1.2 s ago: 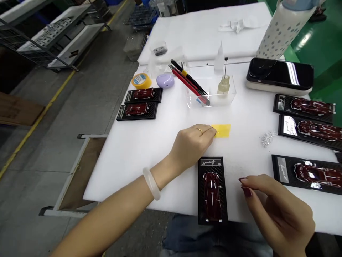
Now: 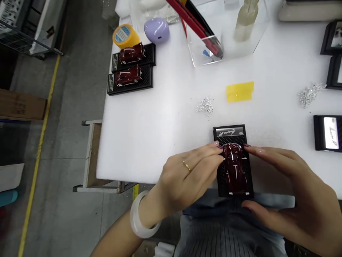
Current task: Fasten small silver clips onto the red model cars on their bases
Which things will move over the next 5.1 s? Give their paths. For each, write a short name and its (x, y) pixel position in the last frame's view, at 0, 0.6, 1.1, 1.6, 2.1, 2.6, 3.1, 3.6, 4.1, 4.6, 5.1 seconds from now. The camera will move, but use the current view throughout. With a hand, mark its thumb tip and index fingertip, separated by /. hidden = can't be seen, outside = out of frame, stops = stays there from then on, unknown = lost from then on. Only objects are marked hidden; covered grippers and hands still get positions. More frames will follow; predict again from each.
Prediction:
red model car on black base: (234, 163) (233, 161) (232, 161) (232, 161) (232, 162) (249, 165) (248, 160) (248, 161) (252, 165) (319, 191) outside
left hand: (217, 163)/(223, 158) (216, 168)/(222, 160) (215, 169)/(222, 157) (215, 169)/(222, 157) (215, 187)/(210, 172) (245, 220)/(225, 170) (247, 210)/(224, 155) (246, 212)/(224, 157) (253, 219)/(228, 169) (287, 200)/(284, 160) (317, 181)/outside
right hand: (243, 195)/(252, 149) (240, 193)/(249, 148) (240, 198)/(249, 148) (239, 195)/(246, 148) (240, 192)/(248, 149) (295, 249)/(312, 168) (282, 210)/(296, 165) (284, 213)/(295, 166) (339, 211)/(286, 155) outside/(340, 185) outside

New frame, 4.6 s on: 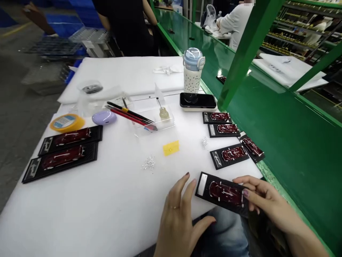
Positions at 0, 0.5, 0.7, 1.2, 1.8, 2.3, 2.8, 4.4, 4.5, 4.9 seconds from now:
red model car on black base: (223, 193) (238, 180) (238, 181) (240, 166) (236, 164) stops
red model car on black base: (252, 147) (252, 147) (252, 147) (253, 147) (195, 193) (181, 198) (177, 200) stops
thin needle glue applicator: (159, 104) (159, 104) (159, 104) (159, 104) (159, 104) (158, 103) (193, 178) (173, 181) (172, 181) (178, 177)
left hand: (211, 210)/(196, 184) (226, 187)/(220, 165) (226, 188)/(222, 168) (231, 176)/(223, 160) (191, 237)/(147, 190) (186, 235)/(167, 179) (188, 238)/(163, 179) stops
right hand: (241, 191)/(232, 184) (248, 167)/(247, 173) (258, 158)/(254, 159) (256, 154)/(257, 150) (208, 214)/(209, 194) (157, 99)/(163, 102) (200, 161)/(206, 172) (173, 172)/(176, 178) (173, 172)/(176, 178) (175, 169)/(178, 174)

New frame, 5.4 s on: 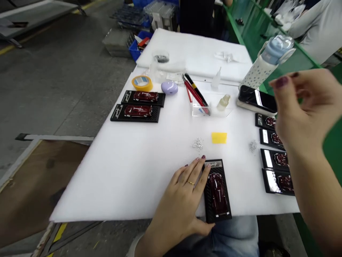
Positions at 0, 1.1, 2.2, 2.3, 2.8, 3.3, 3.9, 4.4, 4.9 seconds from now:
red model car on black base: (304, 88) (304, 88) (297, 127) (295, 133) (132, 143) stops
thin needle glue applicator: (273, 84) (233, 90) stops
small silver clip: hidden hidden hidden hidden hidden hidden hidden (243, 195) (236, 197)
left hand: (217, 229)/(209, 166) (213, 215)/(211, 167) (207, 221)/(211, 167) (208, 222)/(211, 166) (210, 223)/(209, 167) (205, 198)/(190, 209) (200, 197)/(199, 209) (237, 197)/(246, 205) (228, 197)/(233, 196)
right hand: (277, 75)/(267, 86) (263, 138)/(260, 144) unknown

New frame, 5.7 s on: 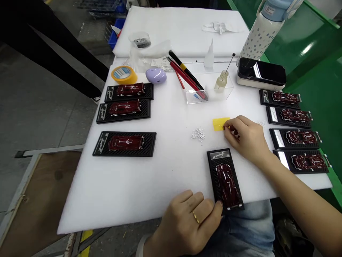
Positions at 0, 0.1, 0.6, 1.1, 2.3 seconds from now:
red model car on black base: (225, 181) (226, 182) (234, 184) stops
small silver clip: (223, 128) (224, 128) (240, 165) (235, 166) hidden
left hand: (218, 210)/(221, 205) (220, 213)/(221, 206) (234, 218)/(224, 204) (232, 216)/(223, 205) (237, 217)/(223, 201)
right hand: (228, 127)/(225, 129) (227, 127)/(225, 128) (248, 168)/(238, 165) (242, 164)/(235, 166) (250, 166)/(242, 162)

